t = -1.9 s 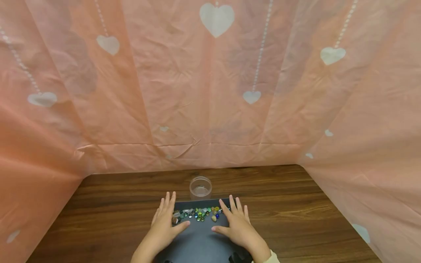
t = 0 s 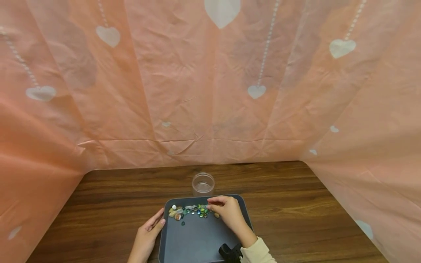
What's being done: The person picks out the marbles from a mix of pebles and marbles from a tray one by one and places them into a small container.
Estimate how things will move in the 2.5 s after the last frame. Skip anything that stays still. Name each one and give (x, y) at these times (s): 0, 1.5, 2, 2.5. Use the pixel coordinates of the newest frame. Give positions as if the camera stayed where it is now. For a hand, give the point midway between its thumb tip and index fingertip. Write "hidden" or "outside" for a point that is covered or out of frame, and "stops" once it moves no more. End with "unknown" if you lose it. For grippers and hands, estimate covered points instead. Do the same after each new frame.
green glass marble: (205, 213) (204, 214) (202, 205) (208, 187)
right hand: (211, 204) (206, 214) (207, 203) (214, 185)

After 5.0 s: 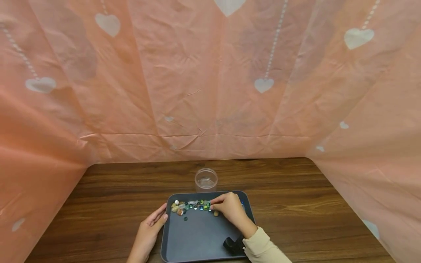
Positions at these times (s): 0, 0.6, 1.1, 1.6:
light green glass marble: (210, 210) (209, 210) (209, 198) (212, 186)
right hand: (214, 205) (211, 210) (213, 196) (217, 184)

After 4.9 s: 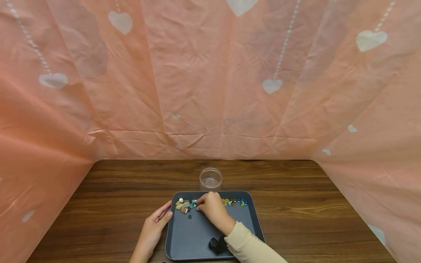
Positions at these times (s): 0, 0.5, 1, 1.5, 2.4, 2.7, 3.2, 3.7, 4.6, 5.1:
shiny dark glass marble: (198, 207) (198, 200) (211, 181) hidden hidden hidden hidden hidden hidden hidden
right hand: (200, 206) (202, 198) (217, 180) (216, 174) (210, 180) (211, 176) (207, 183) (199, 200) (197, 204) (197, 204)

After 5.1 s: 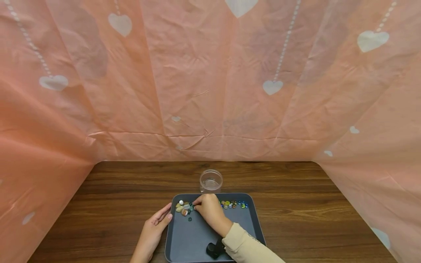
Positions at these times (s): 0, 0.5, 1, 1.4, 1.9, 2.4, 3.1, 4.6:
teal glass marble: (194, 207) (194, 207) (197, 192) (208, 179) hidden hidden hidden hidden
right hand: (197, 206) (197, 206) (203, 189) (213, 179) (212, 179) (211, 179) (215, 180) (214, 210)

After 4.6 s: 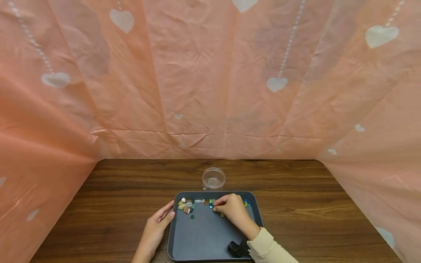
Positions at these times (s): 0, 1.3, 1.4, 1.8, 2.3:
yellow-green swirl marble: (214, 208) (215, 190) (215, 187) (219, 175) (216, 174)
right hand: (217, 208) (221, 189) (221, 186) (224, 174) (219, 174)

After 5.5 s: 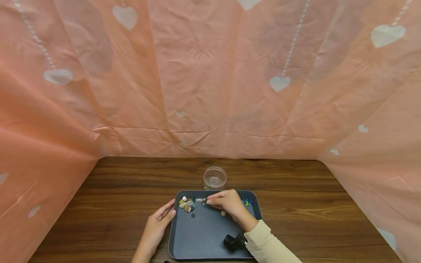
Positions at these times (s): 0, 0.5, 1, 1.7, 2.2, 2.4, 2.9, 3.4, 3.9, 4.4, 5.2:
blue-green glass marble: (207, 200) (212, 191) (215, 183) hidden hidden hidden hidden hidden hidden hidden hidden
emerald green glass marble: (215, 208) (215, 208) (215, 208) (215, 208) (215, 208) (215, 208) (215, 208) (215, 208) (215, 208) (215, 210) (220, 188)
right hand: (211, 200) (218, 190) (221, 183) (218, 175) (215, 179) (215, 179) (219, 178) (218, 199) (217, 206) (217, 209) (226, 187)

